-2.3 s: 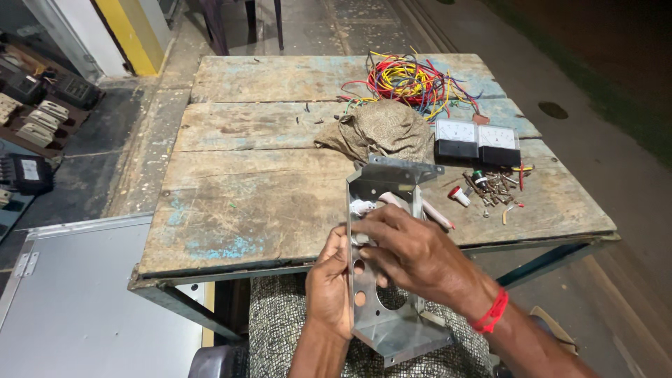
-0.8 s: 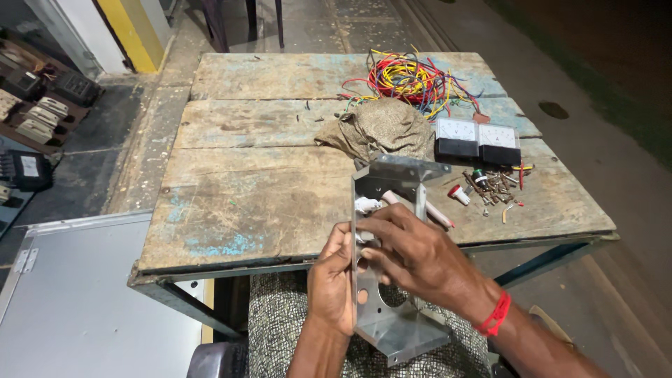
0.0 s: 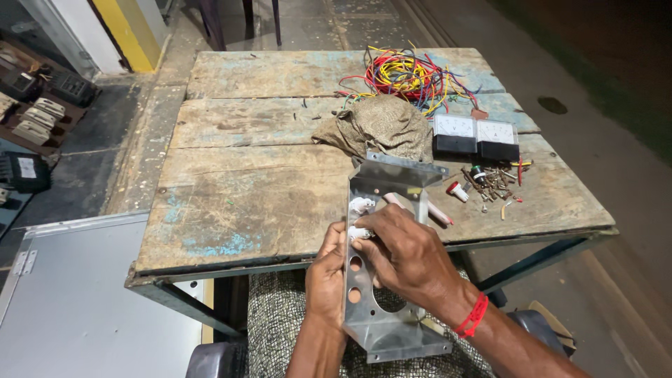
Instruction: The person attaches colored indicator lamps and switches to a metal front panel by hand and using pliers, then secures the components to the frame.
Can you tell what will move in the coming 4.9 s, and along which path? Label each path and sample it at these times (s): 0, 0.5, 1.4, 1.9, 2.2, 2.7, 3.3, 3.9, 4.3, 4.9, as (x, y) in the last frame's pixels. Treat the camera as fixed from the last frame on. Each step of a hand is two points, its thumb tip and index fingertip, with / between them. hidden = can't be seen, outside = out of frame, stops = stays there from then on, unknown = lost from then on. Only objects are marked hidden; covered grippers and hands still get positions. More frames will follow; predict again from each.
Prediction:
metal front panel with holes: (386, 258) (381, 259) (377, 257) (352, 245) (347, 245) (344, 246) (340, 247) (359, 251) stops
pink-handled pliers: (404, 201) (404, 201) (404, 201) (404, 201) (391, 197) (424, 176) (392, 210) (372, 237) stops
amber indicator lamp with white body: (359, 233) (355, 235) (345, 233) (317, 230) (312, 230) (308, 229) (305, 231) (322, 229) stops
left hand: (345, 236)/(356, 227) (342, 238)/(349, 227) (331, 236)/(348, 222) (308, 240)/(325, 212) (306, 247)/(317, 208) (302, 251)/(317, 206) (303, 250)/(313, 213) (315, 243)/(329, 216) (319, 243)/(338, 219) (321, 242)/(331, 225)
right hand: (359, 245)/(360, 224) (356, 246)/(359, 227) (349, 249)/(348, 220) (401, 220)/(416, 181) (395, 216)/(420, 201) (456, 193)/(433, 183) (406, 262)/(401, 239) (409, 255)/(406, 199) (410, 252)/(410, 202) (406, 253)/(409, 209)

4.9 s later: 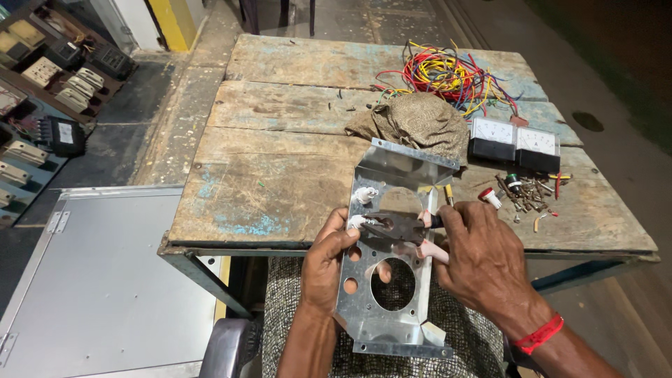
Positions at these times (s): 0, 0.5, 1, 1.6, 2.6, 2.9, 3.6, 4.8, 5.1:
metal front panel with holes: (392, 248) (379, 247) (378, 251) (386, 253) (395, 254) (395, 253) (396, 255) (296, 173) (299, 173)
pink-handled pliers: (420, 233) (423, 228) (433, 227) (448, 232) (463, 234) (462, 235) (452, 234) (430, 186) (420, 190)
amber indicator lamp with white body: (357, 222) (359, 219) (368, 224) (378, 228) (388, 230) (389, 231) (380, 231) hidden hidden
left hand: (354, 233)/(364, 218) (342, 213)/(366, 211) (350, 216)/(365, 216) (361, 220)/(372, 225) (367, 222)/(382, 227) (368, 222)/(383, 226) (366, 221)/(375, 219) (331, 200)/(334, 158) (339, 199)/(339, 150)
right hand: (435, 255)/(445, 210) (451, 261)/(446, 187) (472, 246)/(456, 181) (486, 260)/(448, 188) (484, 254)/(460, 195) (479, 263)/(462, 199) (474, 259)/(454, 193) (406, 204)/(434, 194) (482, 199)/(495, 179)

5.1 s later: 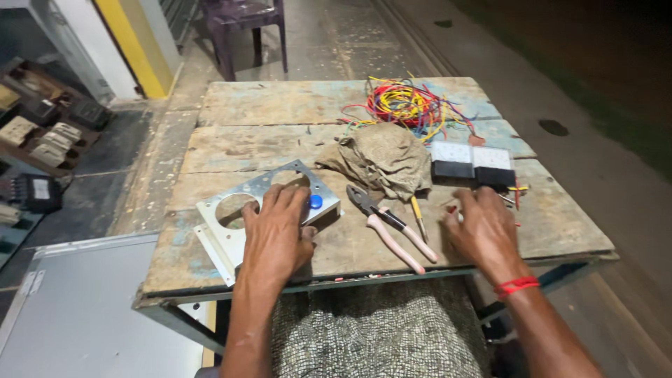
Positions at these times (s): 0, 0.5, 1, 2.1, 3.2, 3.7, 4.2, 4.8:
red indicator lamp with white body: (455, 211) (416, 208) (375, 261) (382, 269) (383, 272) (386, 269) (386, 270) (380, 274)
left hand: (310, 232)/(305, 186) (300, 233)/(298, 221) (370, 268)/(374, 252) (374, 277)/(371, 257) (379, 279)/(377, 260) (380, 280)/(374, 259) (379, 284)/(373, 262) (382, 286)/(375, 269)
right hand: (448, 216)/(457, 196) (421, 217)/(419, 211) (395, 254)/(375, 257) (385, 273)/(373, 271) (390, 269)/(377, 269) (390, 277)/(382, 261) (396, 273)/(386, 266) (388, 267)/(393, 284)

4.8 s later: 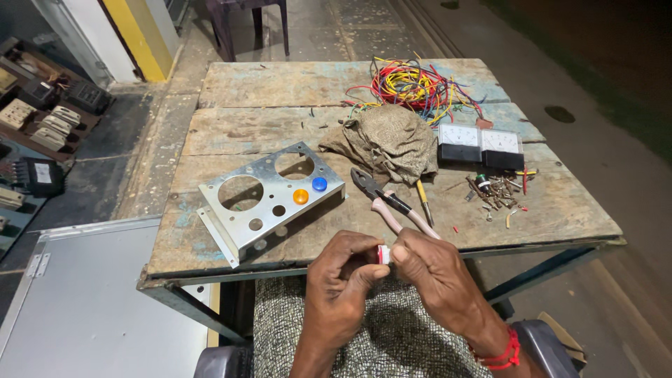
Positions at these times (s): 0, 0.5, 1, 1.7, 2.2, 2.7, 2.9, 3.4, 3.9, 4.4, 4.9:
left hand: (387, 265)/(380, 249) (392, 266)/(385, 263) (391, 266)/(388, 257) (393, 268)/(392, 262) (394, 267)/(391, 261) (388, 265)/(387, 255) stops
right hand: (394, 247)/(398, 264) (400, 250)/(403, 263) (398, 254)/(400, 281) (402, 251)/(400, 280) (399, 263)/(392, 275) (398, 259)/(388, 275) (399, 247)/(386, 270) (406, 256)/(391, 256) (405, 261)/(393, 255) (396, 260)/(386, 266) (398, 251)/(389, 272)

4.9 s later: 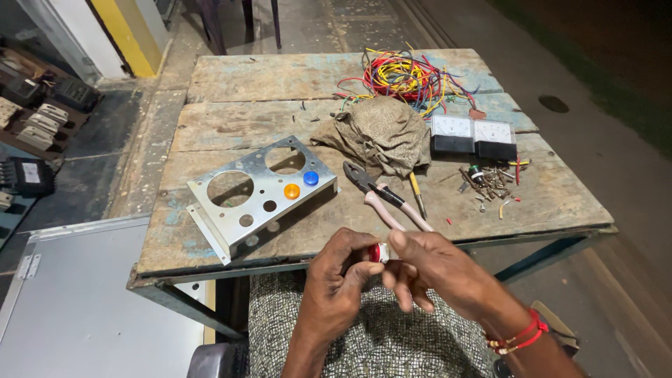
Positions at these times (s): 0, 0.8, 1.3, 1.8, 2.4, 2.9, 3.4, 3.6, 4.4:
right hand: (391, 247)/(383, 268) (390, 254)/(383, 265) (397, 251)/(381, 262) (392, 243)/(380, 267) (392, 261)/(382, 257) (393, 241)/(383, 261) (390, 245)/(386, 268) (382, 264)/(374, 251) (383, 254)/(376, 254)

